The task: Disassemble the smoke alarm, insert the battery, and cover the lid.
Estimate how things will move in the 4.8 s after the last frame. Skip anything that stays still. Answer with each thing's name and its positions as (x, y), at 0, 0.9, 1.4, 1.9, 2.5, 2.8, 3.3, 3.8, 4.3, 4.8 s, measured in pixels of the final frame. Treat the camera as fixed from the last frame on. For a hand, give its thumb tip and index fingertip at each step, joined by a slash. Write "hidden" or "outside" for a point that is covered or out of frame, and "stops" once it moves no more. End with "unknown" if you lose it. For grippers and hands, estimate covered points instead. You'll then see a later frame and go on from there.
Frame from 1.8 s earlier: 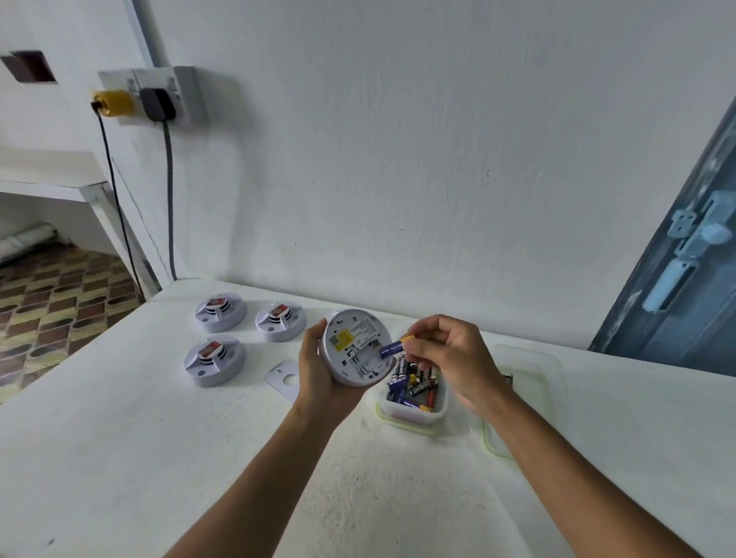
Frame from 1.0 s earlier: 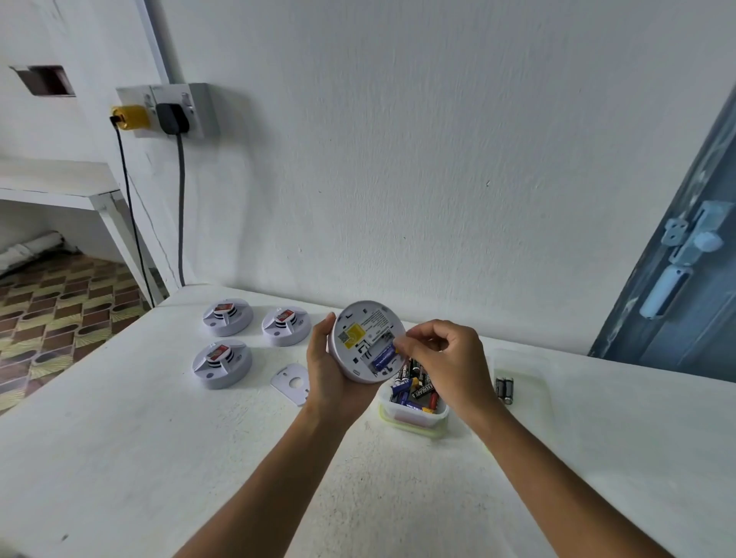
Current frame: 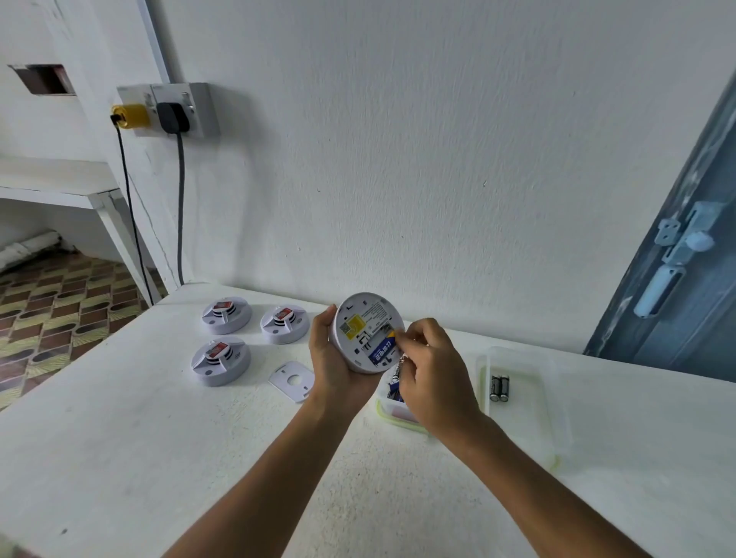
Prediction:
round white smoke alarm: (368, 333) (350, 347) (356, 343) (365, 339) (375, 337) (380, 339) (386, 350) (251, 379) (207, 400) (202, 403)
flat white smoke alarm lid: (292, 381) (292, 381) (292, 381) (292, 381) (292, 381) (292, 381) (292, 381) (292, 381) (276, 380) (217, 394)
blue and yellow battery: (382, 350) (362, 361) (368, 356) (379, 352) (393, 347) (384, 361) (390, 372) (264, 391) (217, 413) hidden
blue and yellow battery: hidden hidden (393, 345) (375, 346) (384, 342) (376, 350) (383, 362) (258, 383) (215, 404) hidden
left hand: (340, 310)/(379, 304) (325, 325)/(355, 320) (330, 318)/(364, 315) (344, 311)/(377, 316) (347, 309)/(388, 311) (356, 306)/(398, 314) (363, 318)/(404, 324) (231, 360)/(268, 353) (185, 381)/(237, 382) (187, 380)/(235, 378)
right hand: (403, 354)/(396, 335) (414, 379)/(401, 380) (398, 348)/(395, 342) (375, 359)/(375, 344) (368, 350)/(394, 323) (382, 340)/(386, 313) (392, 348)/(392, 323) (315, 350)/(309, 342) (278, 392)/(291, 380) (213, 412)/(227, 376)

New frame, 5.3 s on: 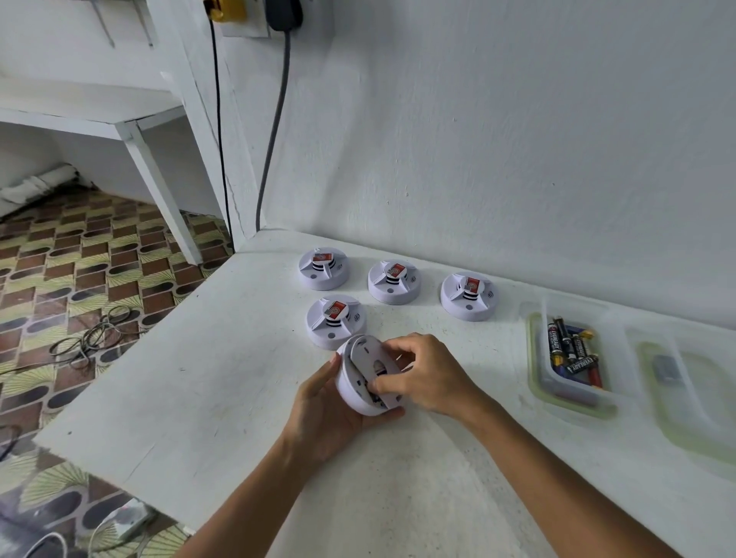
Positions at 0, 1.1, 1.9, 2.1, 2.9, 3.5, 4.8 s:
round white smoke alarm: (367, 376) (370, 382) (414, 373) (410, 374) (402, 370) stops
left hand: (357, 354)/(390, 352) (363, 361)/(390, 353) (404, 420)/(374, 343) (393, 413)/(382, 352) (396, 410)/(370, 344) stops
right hand: (371, 386)/(369, 359) (363, 373)/(387, 372) (431, 408)/(417, 345) (411, 416)/(426, 343) (402, 397)/(439, 339) (404, 398)/(436, 339) (403, 410)/(431, 344)

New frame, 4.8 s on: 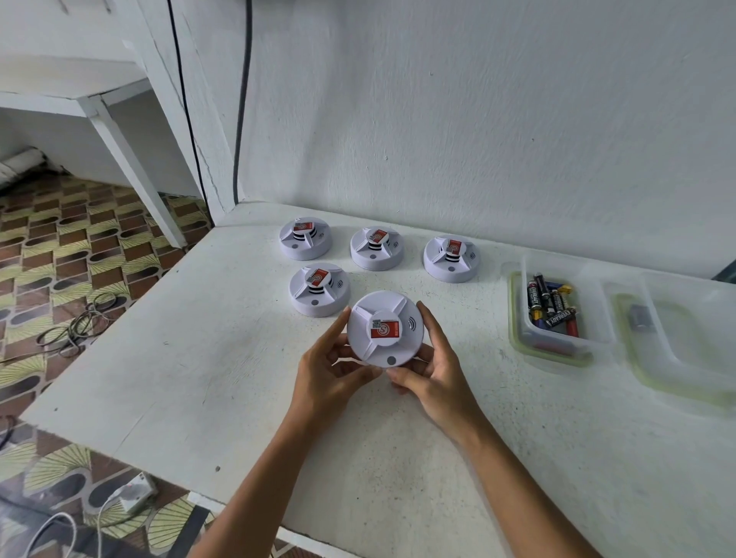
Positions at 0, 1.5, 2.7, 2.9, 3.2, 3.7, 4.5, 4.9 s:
round white smoke alarm: (385, 329) (385, 329) (385, 329) (385, 329) (385, 329) (384, 330) (383, 325) (402, 293)
left hand: (381, 370)/(351, 308) (381, 369)/(351, 308) (380, 369)/(348, 309) (381, 369)/(349, 308) (381, 369)/(350, 309) (377, 366)/(351, 309) (373, 351)/(357, 318) (387, 318)/(379, 288)
right hand: (387, 369)/(412, 304) (387, 370)/(411, 305) (387, 368)/(413, 306) (386, 369)/(412, 305) (386, 369)/(412, 306) (388, 368)/(409, 306) (382, 367)/(406, 315) (374, 320)/(421, 268)

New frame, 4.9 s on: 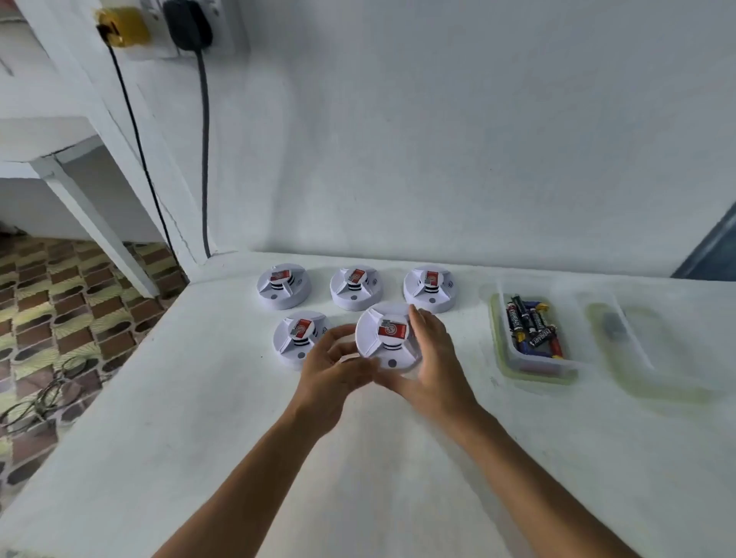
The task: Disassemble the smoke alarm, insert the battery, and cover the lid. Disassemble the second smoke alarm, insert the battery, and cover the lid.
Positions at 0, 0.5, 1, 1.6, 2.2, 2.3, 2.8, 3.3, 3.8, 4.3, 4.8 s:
round white smoke alarm: (300, 338) (311, 332) (300, 331) (273, 342) (230, 340) (208, 333) (246, 312) (507, 276) (626, 276) (642, 277) (611, 287)
flat white smoke alarm lid: hidden hidden hidden (279, 338) (277, 324) (279, 329) (295, 346) stops
blue and yellow battery: hidden hidden hidden hidden (242, 352) (220, 346) (260, 327) (529, 295) (633, 295) (662, 294) hidden
blue and yellow battery: hidden hidden hidden hidden (222, 345) (200, 339) (246, 318) (547, 282) (689, 278) (702, 280) (661, 290)
left hand: (377, 366)/(365, 333) (331, 345)/(322, 308) (316, 336)/(309, 312) (245, 322)/(295, 319) (200, 321)/(239, 316) (178, 316)/(215, 308) (221, 292)/(258, 283) (491, 255)/(520, 248) (592, 243)/(658, 252) (637, 244)/(642, 251) (605, 253)/(611, 259)
right hand: (364, 370)/(403, 308) (376, 369)/(410, 322) (347, 341)/(356, 321) (264, 366)/(281, 313) (258, 326)/(287, 303) (262, 337)/(292, 304) (290, 327)/(304, 303) (547, 303)/(536, 281) (628, 299)/(633, 286) (670, 284)/(684, 285) (653, 317)/(652, 316)

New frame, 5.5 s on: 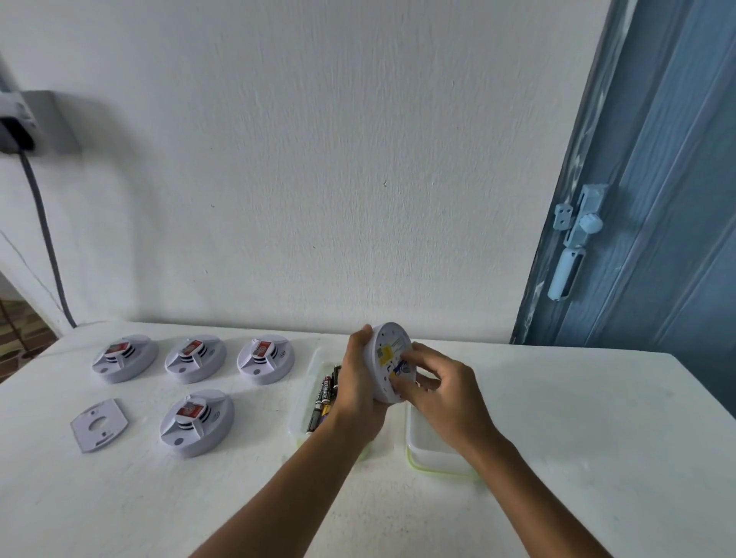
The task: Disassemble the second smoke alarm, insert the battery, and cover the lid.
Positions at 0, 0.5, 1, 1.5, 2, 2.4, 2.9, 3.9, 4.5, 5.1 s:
round white smoke alarm: (390, 362) (380, 364) (370, 369) (334, 364) (272, 360) (247, 355) (243, 348) (247, 359) (247, 358) (244, 351)
blue and yellow battery: (401, 367) (394, 371) (460, 405) (446, 400) stops
black battery: hidden hidden hidden hidden hidden (308, 358) (260, 361) (259, 374) (259, 375) (263, 361)
black battery: hidden hidden hidden hidden hidden hidden hidden (333, 386) (258, 360) (260, 353)
left hand: (374, 327)/(407, 340) (357, 331)/(400, 341) (348, 337)/(382, 343) (309, 334)/(344, 337) (248, 333)/(281, 333) (224, 329)/(257, 326) (215, 322)/(254, 320) (222, 333)/(256, 331) (222, 328)/(267, 331) (220, 323)/(259, 328)
right hand: (394, 378)/(395, 351) (393, 392)/(383, 370) (442, 374)/(446, 378) (421, 359)/(416, 364) (358, 398)/(343, 401) (318, 363)/(306, 352) (273, 341)/(272, 338) (325, 393)/(322, 366) (264, 363)/(254, 342) (211, 379)/(297, 319)

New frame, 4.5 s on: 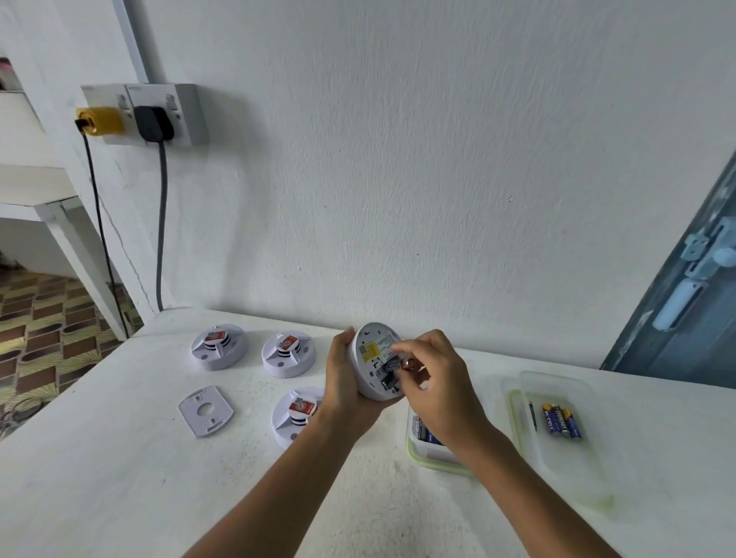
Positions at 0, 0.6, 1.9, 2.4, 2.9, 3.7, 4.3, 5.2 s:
round white smoke alarm: (378, 361) (387, 355) (380, 361) (294, 362) (105, 422) (93, 437) (95, 439) (141, 437)
flat white smoke alarm lid: (206, 411) (206, 411) (206, 411) (206, 411) (197, 406) (128, 425) (131, 427) hidden
black battery: (391, 380) (407, 367) (382, 390) (306, 381) (121, 428) hidden hidden hidden
black battery: (393, 365) (400, 358) (390, 369) (302, 370) (114, 423) hidden hidden hidden
left hand: (355, 329)/(397, 336) (361, 325)/(406, 334) (358, 320)/(401, 335) (275, 328)/(317, 334) (73, 402)/(137, 396) (69, 423)/(131, 406) (70, 425)/(134, 407) (112, 406)/(118, 375)
right hand: (399, 368)/(391, 347) (375, 381)/(420, 327) (362, 372)/(383, 327) (311, 333)/(298, 332) (185, 413)/(200, 391) (109, 437)/(109, 403) (110, 441)/(116, 404) (147, 428)/(160, 397)

